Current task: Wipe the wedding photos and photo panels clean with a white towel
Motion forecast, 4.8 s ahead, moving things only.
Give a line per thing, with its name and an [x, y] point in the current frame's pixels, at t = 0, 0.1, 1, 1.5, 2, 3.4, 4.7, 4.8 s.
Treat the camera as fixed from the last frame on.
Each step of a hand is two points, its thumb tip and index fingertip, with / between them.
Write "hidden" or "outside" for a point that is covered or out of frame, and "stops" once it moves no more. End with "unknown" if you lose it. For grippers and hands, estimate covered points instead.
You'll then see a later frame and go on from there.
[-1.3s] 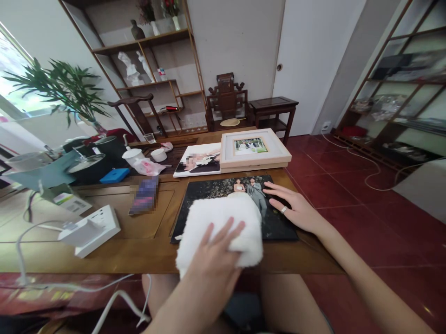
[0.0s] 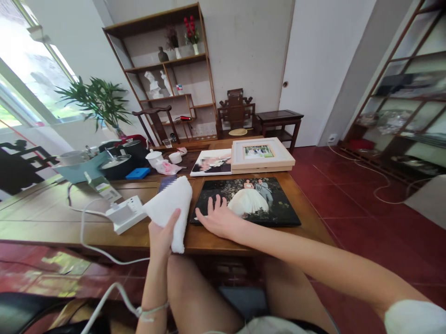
white towel: [172, 207] [171, 207] [171, 206] [132, 191] [176, 184] [212, 201] stops
dark wedding photo panel with white back and stand: [244, 200] [243, 202] [247, 201] [239, 148] [287, 175] [250, 196] [243, 200] [244, 201]
left hand: [179, 209]/[170, 205] [179, 209]/[170, 205] [179, 208]/[170, 205] [167, 203]/[136, 196] [172, 205]/[174, 213] [226, 217]/[226, 219] [223, 217]/[223, 221] [223, 217]/[223, 221]
right hand: [206, 218]/[197, 210] [205, 219]/[197, 210] [212, 226]/[200, 210] [252, 162]/[237, 137] [314, 165]/[327, 154] [284, 208]/[288, 213] [288, 206]/[298, 226] [288, 208]/[298, 226]

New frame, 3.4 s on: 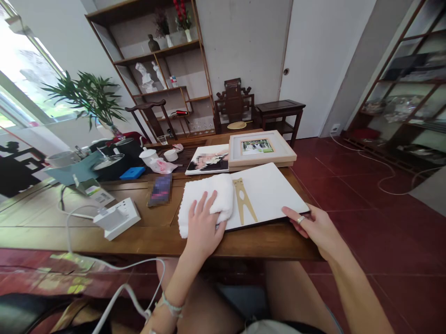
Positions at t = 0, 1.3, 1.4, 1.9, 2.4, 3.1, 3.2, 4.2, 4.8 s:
white towel: [206, 202] [204, 202] [203, 203] [205, 201] [204, 201] [206, 183] [206, 186] [204, 199] [205, 195]
dark wedding photo panel with white back and stand: [247, 197] [239, 201] stops
left hand: [222, 219]/[222, 221] [219, 220]/[219, 223] [219, 220]/[219, 223] [219, 219]/[219, 222] [214, 217]/[217, 220] [214, 196]/[219, 194] [215, 198]/[220, 197] [213, 216]/[220, 215] [217, 206]/[220, 207]
right hand: [284, 209]/[288, 214] [288, 207]/[299, 227] [288, 208]/[299, 227] [289, 213]/[302, 232] [266, 195]/[261, 183] [265, 196]/[259, 184] [265, 196]/[258, 184] [263, 202]/[258, 186] [268, 196]/[259, 188]

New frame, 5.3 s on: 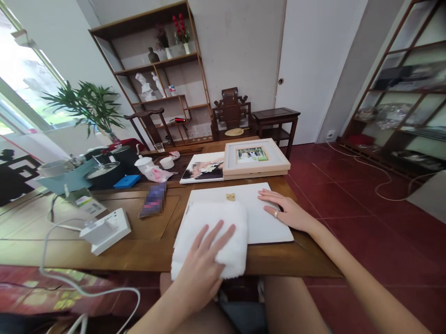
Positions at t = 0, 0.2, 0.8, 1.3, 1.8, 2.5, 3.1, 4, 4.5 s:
white towel: [210, 239] [211, 233] [227, 226] [224, 198] [246, 243] [242, 187] [258, 240] [240, 227] [236, 214]
left hand: [217, 270]/[219, 276] [215, 259]/[221, 262] [241, 254]/[248, 251] [238, 210]/[243, 204] [271, 271]/[269, 266] [261, 190]/[257, 194] [286, 274]/[286, 266] [255, 250]/[263, 247] [254, 234]/[256, 232]
right hand: [265, 208]/[256, 198] [265, 208]/[256, 198] [265, 207]/[257, 198] [265, 207]/[256, 197] [268, 204]/[255, 195] [268, 204]/[255, 196] [269, 199]/[258, 193] [268, 204]/[257, 195] [267, 204]/[259, 195]

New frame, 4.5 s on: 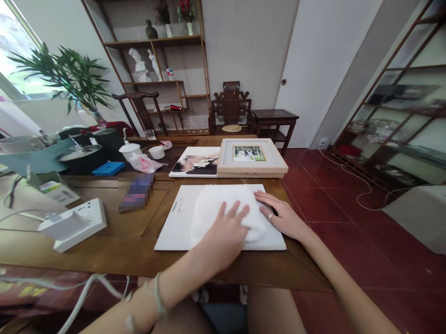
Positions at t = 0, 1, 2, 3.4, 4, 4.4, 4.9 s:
white towel: [226, 216] [219, 225] [187, 206] [182, 213] [177, 224] [178, 215] [178, 204]
left hand: [244, 239]/[246, 236] [233, 250]/[236, 249] [199, 223]/[201, 224] [186, 235]/[186, 237] [183, 245]/[186, 247] [181, 237]/[181, 241] [186, 225]/[186, 225]

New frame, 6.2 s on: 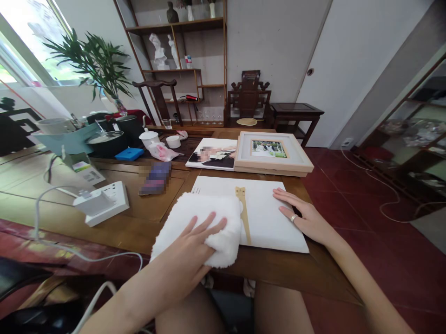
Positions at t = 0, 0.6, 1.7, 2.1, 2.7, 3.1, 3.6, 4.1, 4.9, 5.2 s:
white towel: [201, 230] [223, 182] [246, 196] [258, 243] [264, 213] [251, 232] [267, 185] [245, 207] [245, 204] [243, 229]
left hand: [203, 256]/[229, 246] [250, 185]/[239, 192] [263, 216]/[263, 212] [284, 275]/[279, 270] [285, 240]/[283, 237] [274, 255]/[273, 249] [298, 189]/[282, 194] [260, 232]/[258, 233] [261, 229]/[260, 225] [261, 262]/[263, 254]
right hand: [279, 208]/[271, 194] [280, 207]/[271, 194] [281, 207]/[272, 192] [282, 209]/[271, 193] [291, 194]/[281, 183] [278, 208]/[269, 194] stops

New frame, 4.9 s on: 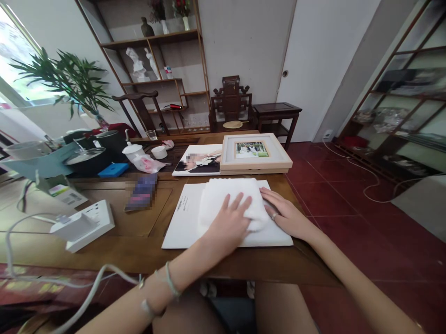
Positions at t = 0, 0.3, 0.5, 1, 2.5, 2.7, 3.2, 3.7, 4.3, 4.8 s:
white towel: [233, 207] [232, 232] [225, 198] [224, 239] [192, 188] [189, 203] [181, 219] [183, 197] [187, 209] [188, 207]
left hand: [250, 229]/[249, 225] [251, 262]/[253, 254] [244, 219]/[244, 211] [239, 264]/[238, 265] [208, 203]/[209, 201] [201, 224]/[199, 229] [187, 243]/[186, 252] [196, 213]/[194, 215] [198, 230]/[197, 234] [203, 223]/[201, 226]

